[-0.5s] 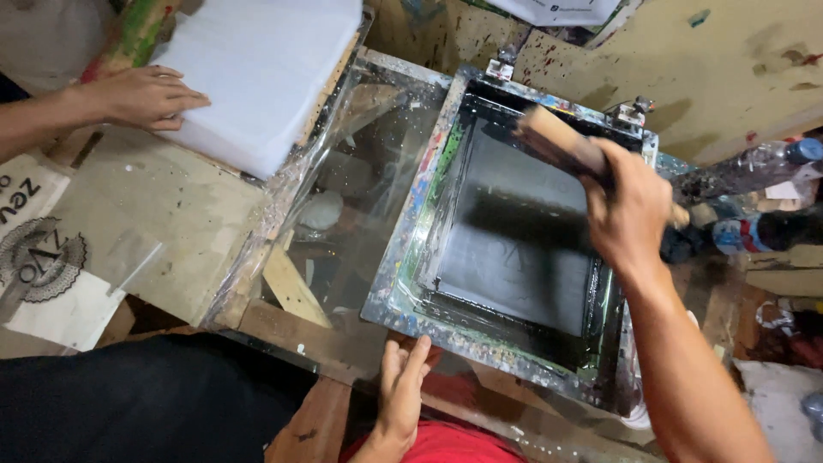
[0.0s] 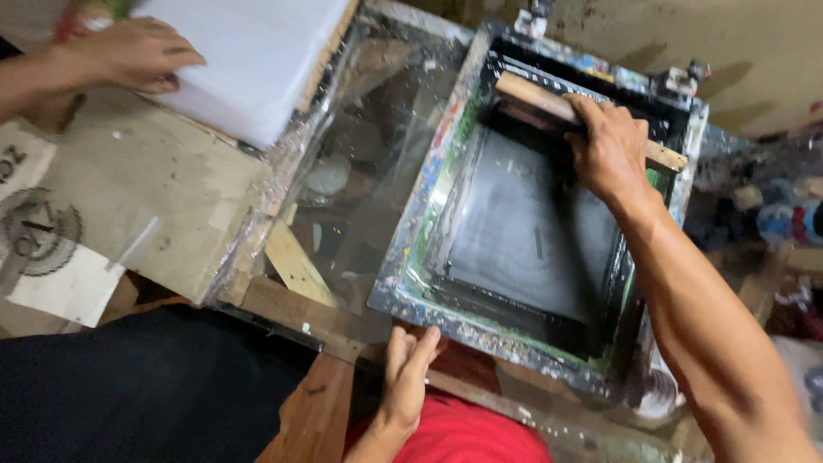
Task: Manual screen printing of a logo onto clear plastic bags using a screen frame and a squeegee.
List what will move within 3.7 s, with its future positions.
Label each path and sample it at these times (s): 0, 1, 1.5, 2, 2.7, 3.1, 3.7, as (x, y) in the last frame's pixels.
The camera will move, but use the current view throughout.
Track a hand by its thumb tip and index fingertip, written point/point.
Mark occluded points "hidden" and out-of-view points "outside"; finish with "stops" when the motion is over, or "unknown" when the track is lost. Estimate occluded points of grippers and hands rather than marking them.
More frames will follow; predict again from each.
wooden-handled squeegee: (588, 123) (533, 296) (570, 153) (590, 182) (541, 288) (557, 207) (572, 119)
left hand: (432, 332)/(417, 352) (432, 325)/(420, 319) (429, 319)/(428, 320) (435, 325)/(406, 351) (433, 326)/(424, 325) (430, 318)/(424, 331) (427, 318)/(408, 340)
right hand: (571, 139)/(568, 102) (512, 307)/(509, 270) (546, 169)/(552, 119) (580, 205)/(575, 147) (524, 305)/(522, 253) (537, 223)/(546, 172) (562, 141)/(563, 91)

